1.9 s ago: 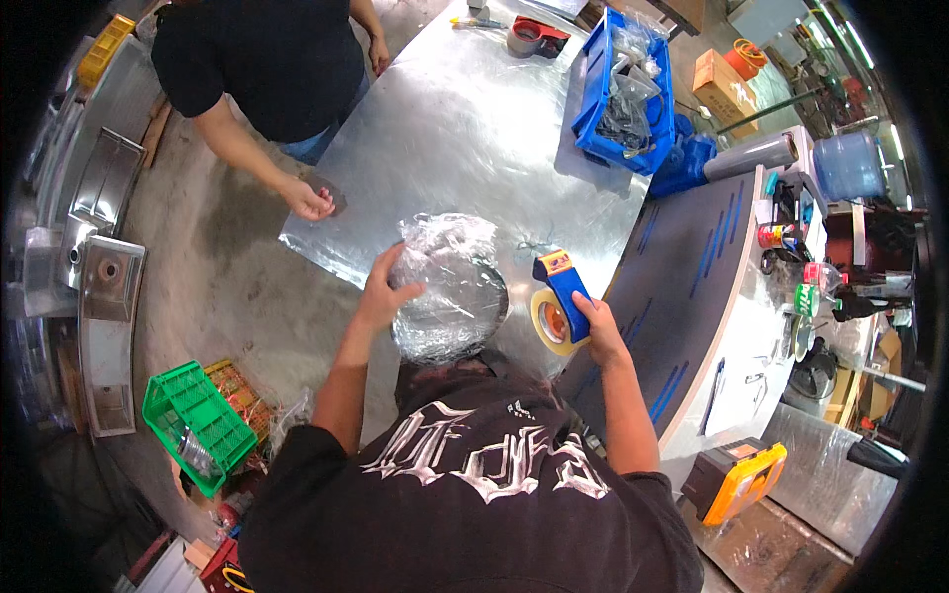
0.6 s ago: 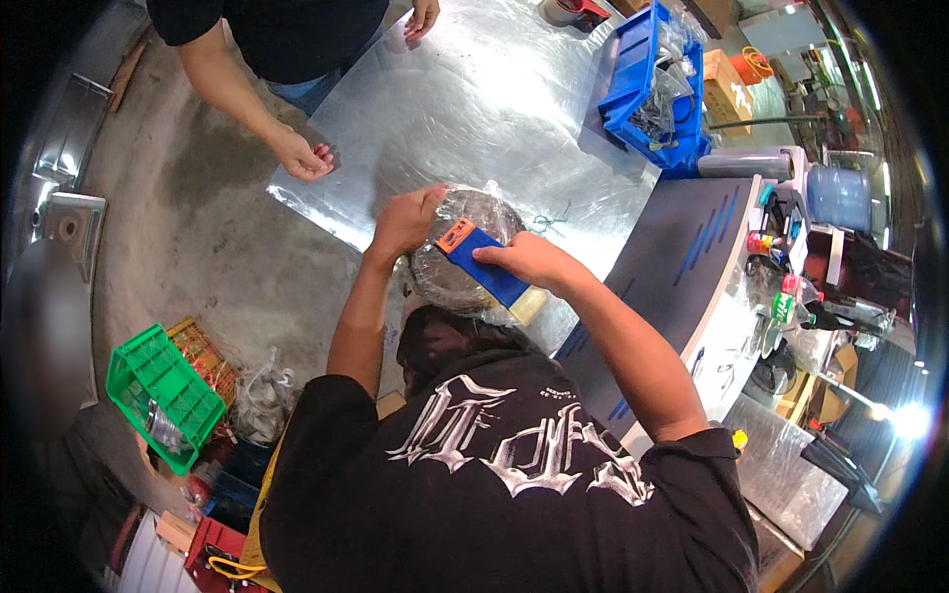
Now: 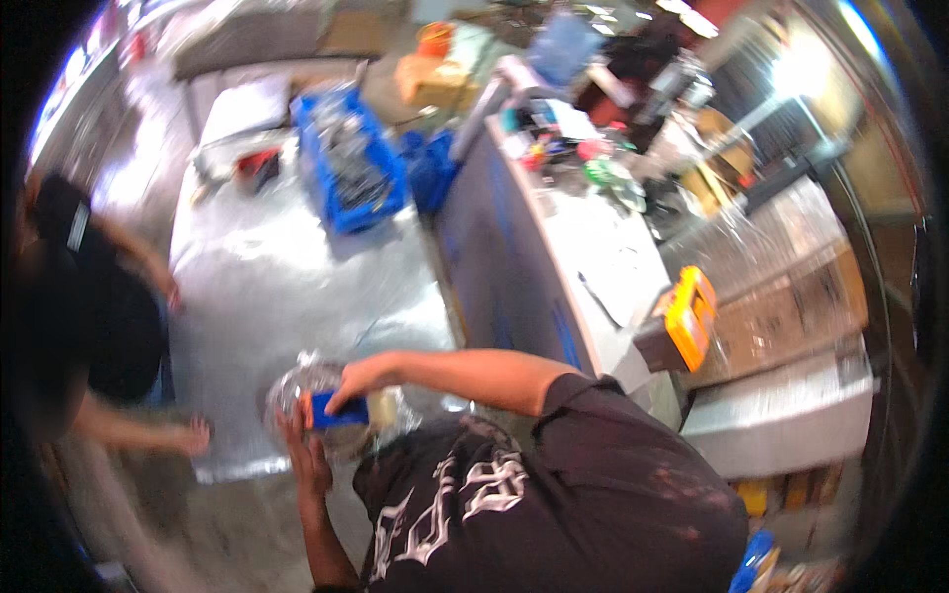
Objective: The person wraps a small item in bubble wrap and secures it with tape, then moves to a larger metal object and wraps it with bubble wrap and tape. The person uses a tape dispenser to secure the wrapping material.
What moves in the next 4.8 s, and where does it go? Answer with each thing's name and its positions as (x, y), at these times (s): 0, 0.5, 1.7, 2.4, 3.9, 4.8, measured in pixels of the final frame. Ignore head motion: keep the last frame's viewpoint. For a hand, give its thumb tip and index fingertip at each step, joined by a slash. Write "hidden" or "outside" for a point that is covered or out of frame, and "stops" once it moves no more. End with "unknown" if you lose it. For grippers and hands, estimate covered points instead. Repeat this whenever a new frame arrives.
round metal object wrapped in clear plastic: (314, 403) (327, 408) (366, 411) (335, 423) (325, 432) (338, 434)
blue and orange tape dispenser: (344, 409) (397, 424) (453, 396) (425, 409) (423, 380) (428, 337)
left hand: (317, 434)/(290, 403) (337, 435)/(286, 404) (356, 412)/(348, 404) (285, 433)/(295, 436) (264, 435)/(250, 449) (384, 410)/(367, 402)
right hand: (326, 414)/(344, 410) (334, 416)/(343, 416) (466, 394)/(459, 398) (431, 404)/(430, 406) (414, 409)/(417, 399) (414, 357)/(426, 336)

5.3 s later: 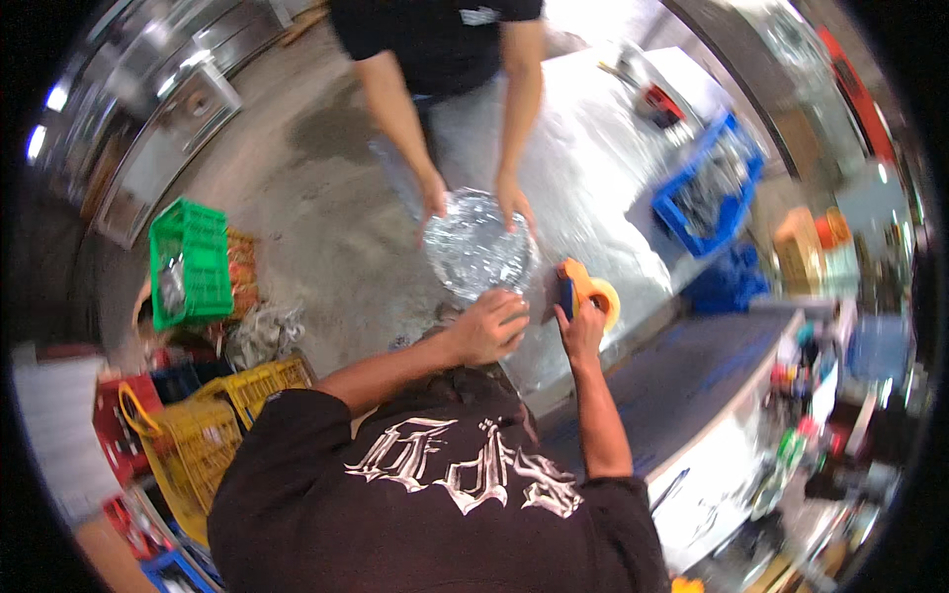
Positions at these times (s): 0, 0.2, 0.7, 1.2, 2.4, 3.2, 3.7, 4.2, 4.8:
blue and orange tape dispenser: (584, 296) (576, 320) hidden hidden (539, 405) stops
small clear zip bag of screws: hidden hidden hidden hidden (200, 545) (294, 578) (298, 592) (277, 562) (259, 534)
left hand: (520, 337)/(525, 321) (430, 351)/(424, 341) (301, 469)/(303, 466) (371, 578)/(375, 574) (266, 574)/(271, 562) (289, 582)/(290, 574) (299, 591)/(295, 581) (268, 549)/(267, 537) (247, 536)/(253, 531)
right hand: (562, 307)/(584, 294) (569, 322)/(579, 315) (369, 344)/(375, 336) (205, 467)/(202, 463) (199, 540)/(200, 538) (256, 589)/(258, 585) outside/(282, 592) (272, 582)/(274, 562) (285, 557)/(289, 547)

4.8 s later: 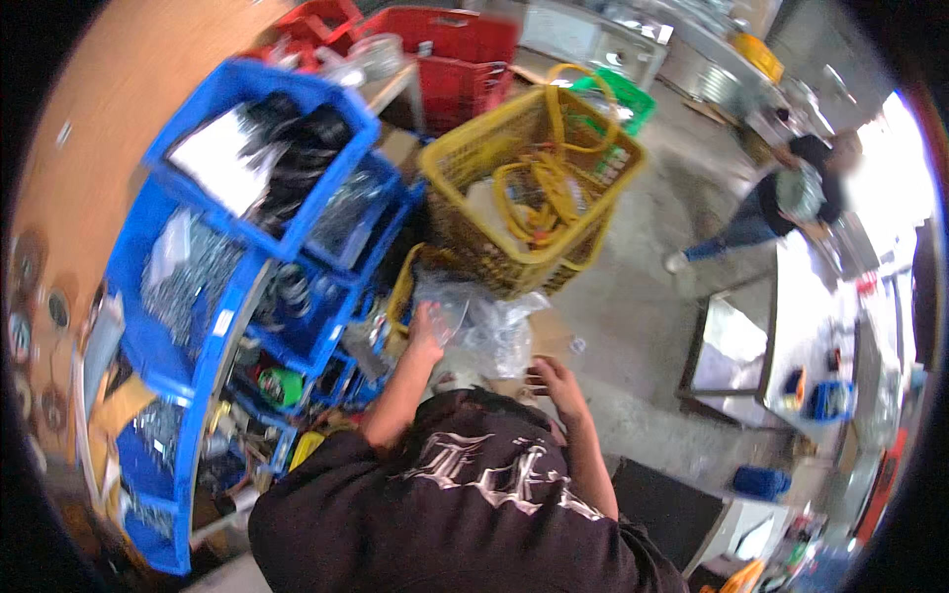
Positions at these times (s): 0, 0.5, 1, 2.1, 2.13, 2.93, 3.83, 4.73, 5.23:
small clear zip bag of screws: (443, 316) (332, 222) (323, 228) hidden hidden hidden hidden (476, 326) (656, 390)
left hand: (422, 300)/(434, 305) (312, 216)/(325, 206) (307, 229)/(316, 231) (487, 367)/(483, 367) (485, 367)/(481, 367) (406, 297)/(402, 296) (327, 209)/(328, 209) (460, 304)/(460, 299) (648, 377)/(650, 374)
right hand: (538, 362)/(531, 359) (520, 375)/(515, 382) (544, 392)/(538, 401) (616, 397)/(607, 398) (616, 396)/(607, 396) (574, 424)/(567, 429) (512, 425)/(507, 431) (546, 366)/(536, 372) (666, 397)/(659, 391)

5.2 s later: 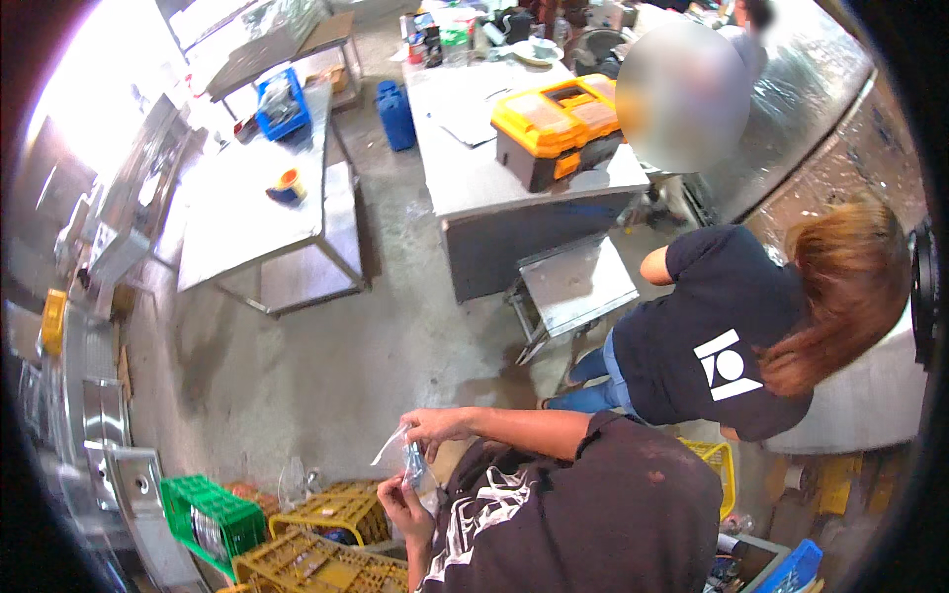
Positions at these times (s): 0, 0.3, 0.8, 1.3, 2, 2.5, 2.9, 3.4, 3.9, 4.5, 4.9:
small clear zip bag of screws: (408, 458) (421, 373) (407, 293) (412, 260) (375, 273) (392, 264) (392, 247) (390, 241) (390, 236) (390, 231) (380, 222)
left hand: (405, 485)/(401, 483) (400, 388)/(396, 374) (400, 277)/(409, 283) (397, 235)/(405, 237) (352, 279)/(380, 260) (372, 275)/(382, 276) (376, 247)/(384, 250) (376, 234)/(377, 244) (376, 231)/(375, 241) (393, 220)/(397, 227) (377, 173)/(392, 169)
right hand: (406, 441)/(403, 441) (428, 350)/(424, 351) (420, 287)/(424, 279) (429, 262)/(434, 266) (391, 275)/(392, 276) (417, 268)/(417, 270) (414, 257)/(414, 258) (414, 253)/(414, 255) (413, 244)/(410, 247) (394, 239)/(396, 241) (388, 234)/(391, 235)

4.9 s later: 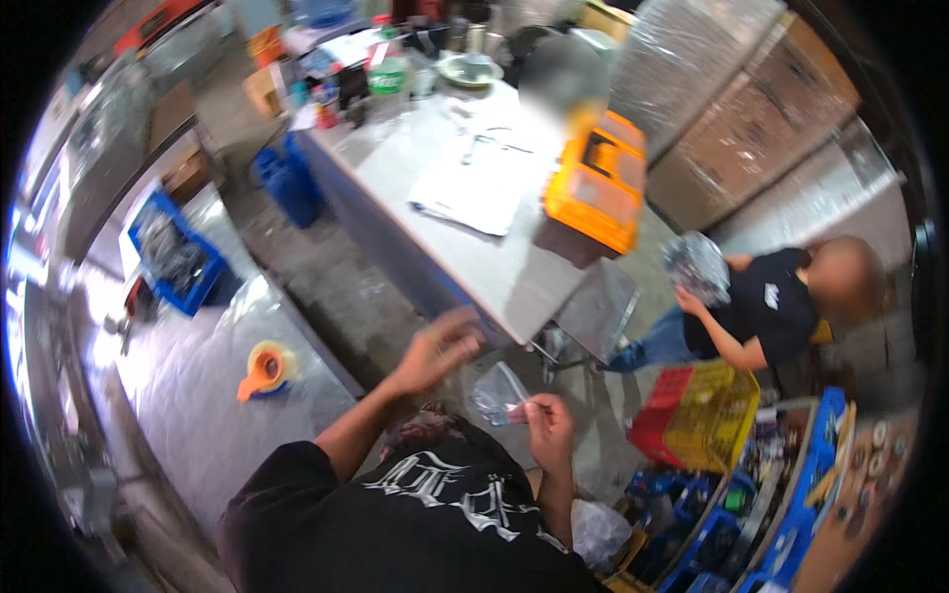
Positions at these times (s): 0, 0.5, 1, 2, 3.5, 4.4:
small clear zip bag of screws: (501, 396) (491, 362) (479, 361) (493, 361) (485, 378) (505, 361)
left hand: (462, 345)/(462, 324) (338, 306)/(335, 288) (448, 341)/(453, 333) (491, 350)/(471, 357) (485, 359)/(481, 376) (495, 339)/(489, 353)
right hand: (530, 406)/(527, 403) (512, 352)/(511, 351) (499, 353)/(498, 356) (498, 377)/(505, 380) (489, 370)/(479, 381) (518, 375)/(521, 374)

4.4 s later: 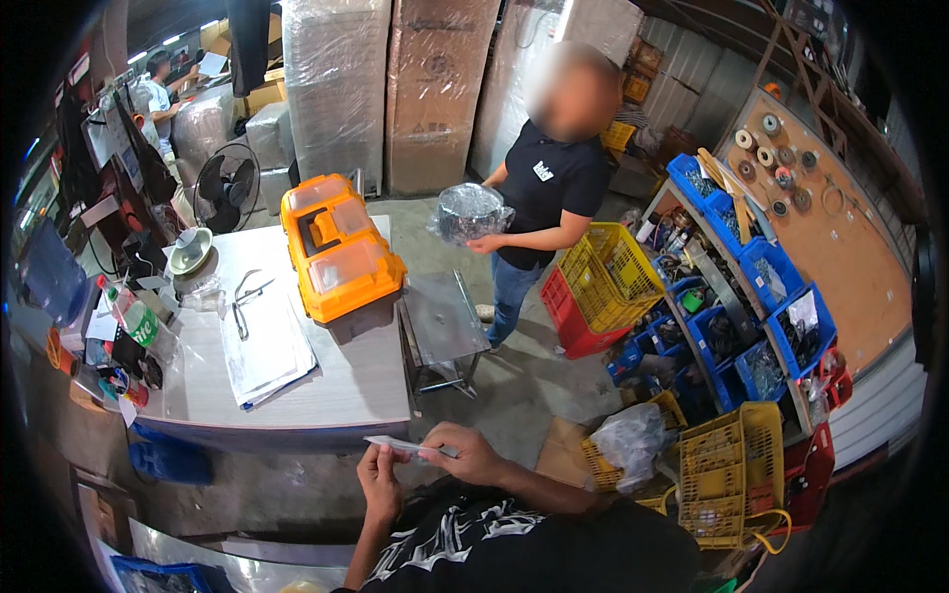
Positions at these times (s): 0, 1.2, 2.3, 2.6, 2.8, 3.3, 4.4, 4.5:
small clear zip bag of screws: (408, 452) (420, 470) (437, 474) (434, 476) (432, 475) (427, 470) (425, 446) (427, 434)
left hand: (386, 446)/(394, 456) (402, 467)/(405, 467) (425, 474)/(423, 470) (429, 473)/(427, 471) (426, 473)/(423, 472) (419, 465)/(416, 466) (421, 443)/(415, 438) (430, 433)/(424, 428)
right hand: (425, 454)/(426, 450) (434, 458)/(429, 454) (451, 466)/(444, 461) (453, 465)/(449, 461) (450, 464)/(447, 462) (443, 459)/(439, 457) (431, 440)/(430, 435) (437, 431)/(433, 424)

